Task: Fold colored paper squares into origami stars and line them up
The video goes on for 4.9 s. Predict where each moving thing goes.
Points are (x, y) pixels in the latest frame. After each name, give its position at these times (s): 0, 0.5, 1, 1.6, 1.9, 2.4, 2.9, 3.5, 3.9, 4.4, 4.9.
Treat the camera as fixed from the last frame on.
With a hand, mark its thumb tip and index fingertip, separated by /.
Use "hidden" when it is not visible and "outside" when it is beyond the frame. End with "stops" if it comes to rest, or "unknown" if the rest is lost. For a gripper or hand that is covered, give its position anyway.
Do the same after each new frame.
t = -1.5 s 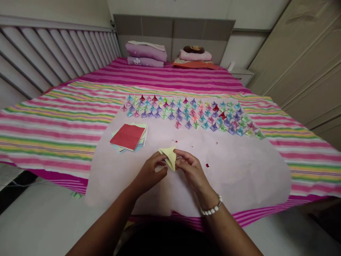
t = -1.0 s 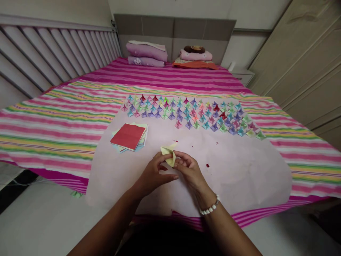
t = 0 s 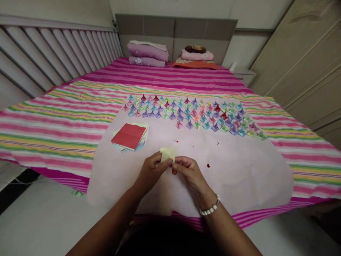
pale yellow origami paper star: (168, 155) (166, 155) (166, 155) (168, 155) (170, 156) (171, 158) (171, 159) (172, 157) (173, 158) (174, 161) (174, 162)
left hand: (171, 160)/(171, 166) (172, 160)/(171, 163) (172, 160)/(171, 163) (172, 160)/(171, 164) (170, 159)/(172, 162) (172, 161)/(168, 156) (174, 158)/(170, 162) (171, 162)/(169, 155) (171, 160)/(170, 158) (170, 161)/(172, 161) (175, 163)/(172, 161)
right hand: (172, 166)/(172, 162) (173, 165)/(171, 163) (173, 163)/(172, 165) (173, 163)/(174, 167) (173, 164)/(174, 167) (174, 165)/(174, 159) (169, 166)/(170, 172) (173, 161)/(174, 170) (175, 163)/(178, 149) (178, 163)/(177, 160) (182, 159)/(177, 162)

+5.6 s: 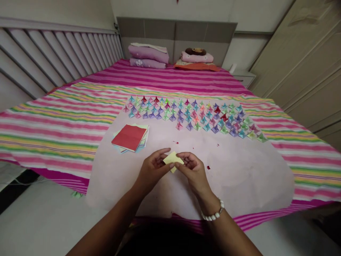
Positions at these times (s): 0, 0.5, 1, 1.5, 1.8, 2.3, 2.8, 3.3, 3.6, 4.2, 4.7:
left hand: (174, 163)/(171, 151) (172, 158)/(167, 147) (173, 162)/(173, 161) (170, 156)/(175, 162) (171, 160)/(173, 157) (171, 162)/(172, 160) (171, 162)/(172, 162) (172, 161)/(169, 163) (164, 155)/(167, 158) (173, 163)/(173, 163) (171, 163)/(171, 163)
right hand: (175, 163)/(177, 156) (178, 159)/(181, 149) (182, 159)/(178, 150) (180, 161)/(181, 159) (178, 160)/(179, 159) (176, 162)/(175, 160) (178, 163)/(176, 160) (174, 162)/(175, 164) (174, 161)/(178, 165) (178, 157)/(177, 164) (176, 161)/(175, 163)

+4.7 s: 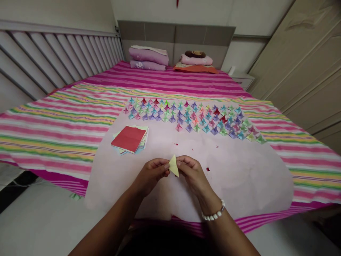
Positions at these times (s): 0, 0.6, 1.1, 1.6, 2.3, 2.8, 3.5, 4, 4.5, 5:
left hand: (171, 165)/(170, 164) (171, 165)/(172, 161) (171, 170)/(178, 165) (172, 162)/(170, 157) (173, 166)/(167, 162) (175, 167)/(172, 164) (173, 165)/(171, 165) (171, 166)/(172, 159) (170, 166)/(174, 163) (173, 165)/(173, 166)
right hand: (175, 163)/(175, 164) (173, 164)/(172, 163) (176, 162)/(177, 161) (173, 164)/(174, 164) (175, 164)/(176, 159) (174, 165)/(176, 164) (176, 166)/(174, 164) (174, 165)/(177, 151) (175, 165)/(177, 154) (175, 164)/(175, 166)

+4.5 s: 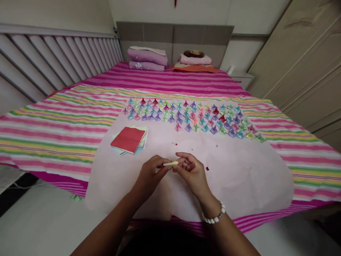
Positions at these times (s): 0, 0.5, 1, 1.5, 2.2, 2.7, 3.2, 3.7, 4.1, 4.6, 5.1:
pale yellow origami paper star: (172, 164) (171, 163) (170, 167) (171, 161) (172, 153) (175, 148) (174, 146) (174, 146) (175, 147) (172, 148) (135, 119)
left hand: (169, 166)/(173, 164) (172, 165)/(172, 166) (169, 161)/(164, 168) (167, 158)/(165, 161) (171, 152)/(169, 152) (174, 147)/(174, 145) (171, 147)/(173, 147) (169, 147)/(171, 147) (168, 150)/(172, 150) (168, 151)/(170, 152) (131, 123)/(133, 124)
right hand: (173, 165)/(176, 154) (173, 164)/(174, 166) (174, 162)/(173, 166) (176, 158)/(176, 159) (175, 152)/(176, 148) (176, 147)/(175, 147) (178, 147)/(175, 147) (181, 149)/(178, 148) (180, 149)/(178, 149) (180, 147)/(178, 147) (179, 146)/(179, 146)

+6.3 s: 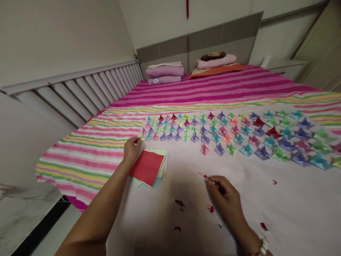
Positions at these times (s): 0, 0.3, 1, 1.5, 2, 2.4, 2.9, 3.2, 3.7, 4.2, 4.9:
red paper square: (148, 167) (148, 167) (148, 166) (147, 166) (146, 165) (144, 163) (127, 156) (151, 176) (188, 235) outside outside
left hand: (141, 141)/(140, 139) (154, 168)/(152, 161) (155, 180)/(150, 166) (152, 180)/(148, 164) (147, 176)/(145, 165) (142, 168)/(144, 163) (113, 163)/(120, 156) (131, 172)/(138, 162) (173, 212)/(184, 202) outside/(195, 196) outside/(217, 252)
right hand: (208, 181)/(208, 180) (208, 181)/(208, 180) (208, 182)/(208, 181) (208, 182)/(208, 182) (208, 182)/(207, 182) (208, 182)/(207, 181) (208, 183)/(207, 182) (209, 184)/(209, 183) (200, 233)/(206, 200) (220, 254)/(220, 244) (235, 239)/(235, 236)

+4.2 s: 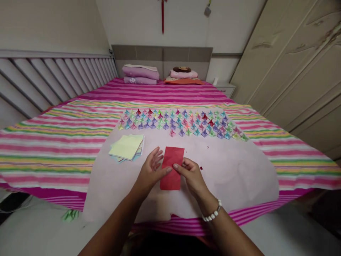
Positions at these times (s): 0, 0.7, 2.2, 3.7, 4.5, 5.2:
red paper square: (172, 169) (171, 175) (153, 165) (160, 163) (162, 163) (172, 168)
left hand: (170, 166)/(163, 149) (171, 172)/(173, 172) (161, 167)/(163, 166) (161, 165)/(166, 163) (167, 171)/(169, 172) (166, 173)/(165, 159)
right hand: (173, 165)/(174, 166) (181, 160)/(182, 162) (184, 160)/(179, 159) (171, 177)/(168, 173) (171, 171)/(173, 159) (171, 171)/(171, 163)

